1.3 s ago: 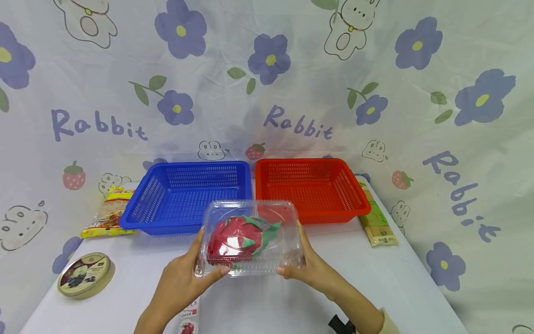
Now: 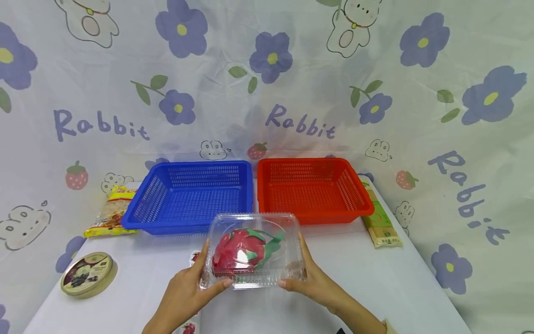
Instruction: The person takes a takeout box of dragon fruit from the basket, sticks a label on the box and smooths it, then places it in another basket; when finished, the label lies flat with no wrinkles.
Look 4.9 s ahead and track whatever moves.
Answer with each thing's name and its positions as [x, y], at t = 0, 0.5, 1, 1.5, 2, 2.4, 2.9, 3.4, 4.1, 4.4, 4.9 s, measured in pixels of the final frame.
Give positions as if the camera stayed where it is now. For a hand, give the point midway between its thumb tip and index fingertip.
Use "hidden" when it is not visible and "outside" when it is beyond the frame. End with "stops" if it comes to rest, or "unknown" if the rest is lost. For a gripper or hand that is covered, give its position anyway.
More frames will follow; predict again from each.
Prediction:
clear plastic box of dragon fruit: [253, 250] [253, 257] [254, 260] [256, 261] [256, 261] [257, 261] stops
left hand: [212, 262] [212, 270] [214, 274] [217, 275] [216, 275] [218, 275] stops
right hand: [286, 254] [285, 260] [286, 263] stops

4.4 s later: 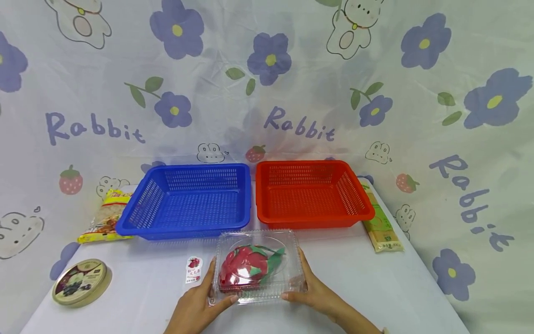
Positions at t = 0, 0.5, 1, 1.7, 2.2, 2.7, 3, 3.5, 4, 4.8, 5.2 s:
white label backing strip: [191, 286] [191, 286] [191, 286] [191, 286] [191, 286] [187, 299] [186, 299] [187, 297] [188, 297] [178, 296] [164, 297]
dragon fruit sticker label: [194, 270] [194, 270] [194, 270] [194, 270] [194, 270] [193, 279] [193, 278] [191, 275] [190, 274] [185, 270] [174, 263]
left hand: [219, 282] [220, 283] [202, 283] [176, 267] [180, 253] [184, 260] [183, 262] [185, 271] [184, 283] [178, 278] [167, 271]
right hand: [287, 269] [287, 271] [288, 273] [293, 280] [294, 280] [293, 280] [294, 280] [294, 280] [294, 281] [298, 281] [306, 268]

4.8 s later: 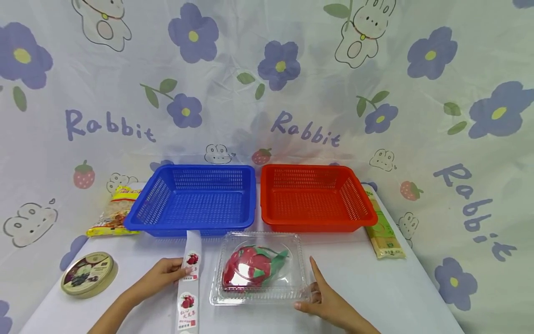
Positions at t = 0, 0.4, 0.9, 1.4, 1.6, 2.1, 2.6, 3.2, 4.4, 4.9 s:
white label backing strip: [189, 285] [179, 282] [181, 271] [216, 278] [223, 281] [227, 282] [231, 283] [237, 287] [245, 291] [246, 292]
dragon fruit sticker label: [191, 265] [182, 258] [183, 251] [218, 259] [224, 263] [230, 263] [234, 264] [240, 268] [248, 278] [249, 277]
left hand: [183, 274] [173, 266] [175, 258] [211, 266] [219, 270] [225, 270] [229, 271] [235, 276] [242, 286] [243, 288]
right hand: [300, 282] [308, 269] [294, 254] [257, 266] [252, 270] [250, 272] [248, 273] [245, 276] [241, 284] [240, 282]

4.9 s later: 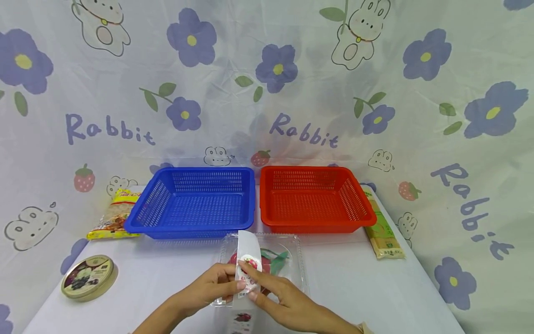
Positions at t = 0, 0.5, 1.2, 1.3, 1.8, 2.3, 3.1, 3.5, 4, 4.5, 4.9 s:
white label backing strip: [245, 292] [247, 294] [245, 290] [238, 290] [199, 289] [200, 288] [195, 288] [194, 290] [191, 307] stops
dragon fruit sticker label: [248, 277] [251, 275] [255, 267] [263, 261] [274, 252] [274, 253] [268, 256] [264, 254] stops
left hand: [242, 289] [247, 302] [238, 295] [232, 292] [194, 283] [190, 280] [186, 280] [181, 279] [192, 254] [245, 252] [254, 253]
right hand: [239, 282] [241, 283] [251, 267] [256, 260] [265, 253] [267, 254] [260, 260] [256, 258] [261, 249] stops

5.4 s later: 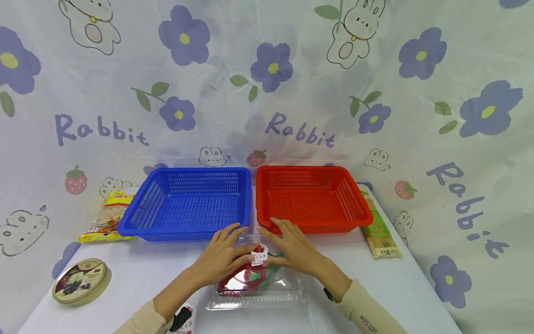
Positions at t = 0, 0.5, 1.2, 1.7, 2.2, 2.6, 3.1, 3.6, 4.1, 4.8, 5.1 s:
left hand: [249, 255] [248, 255] [249, 255] [250, 259] [245, 257] [219, 259] [209, 270] [211, 276] [215, 279] stops
right hand: [256, 250] [257, 266] [254, 248] [258, 255] [261, 260] [277, 259] [288, 268] [289, 278] stops

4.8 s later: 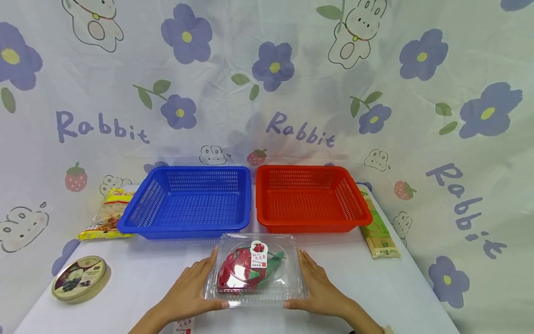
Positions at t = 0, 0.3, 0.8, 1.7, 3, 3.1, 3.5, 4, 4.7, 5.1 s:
right hand: [287, 277] [285, 276] [286, 276] [287, 279] [289, 275] [289, 275] [290, 270] [290, 264] [292, 257] [292, 255]

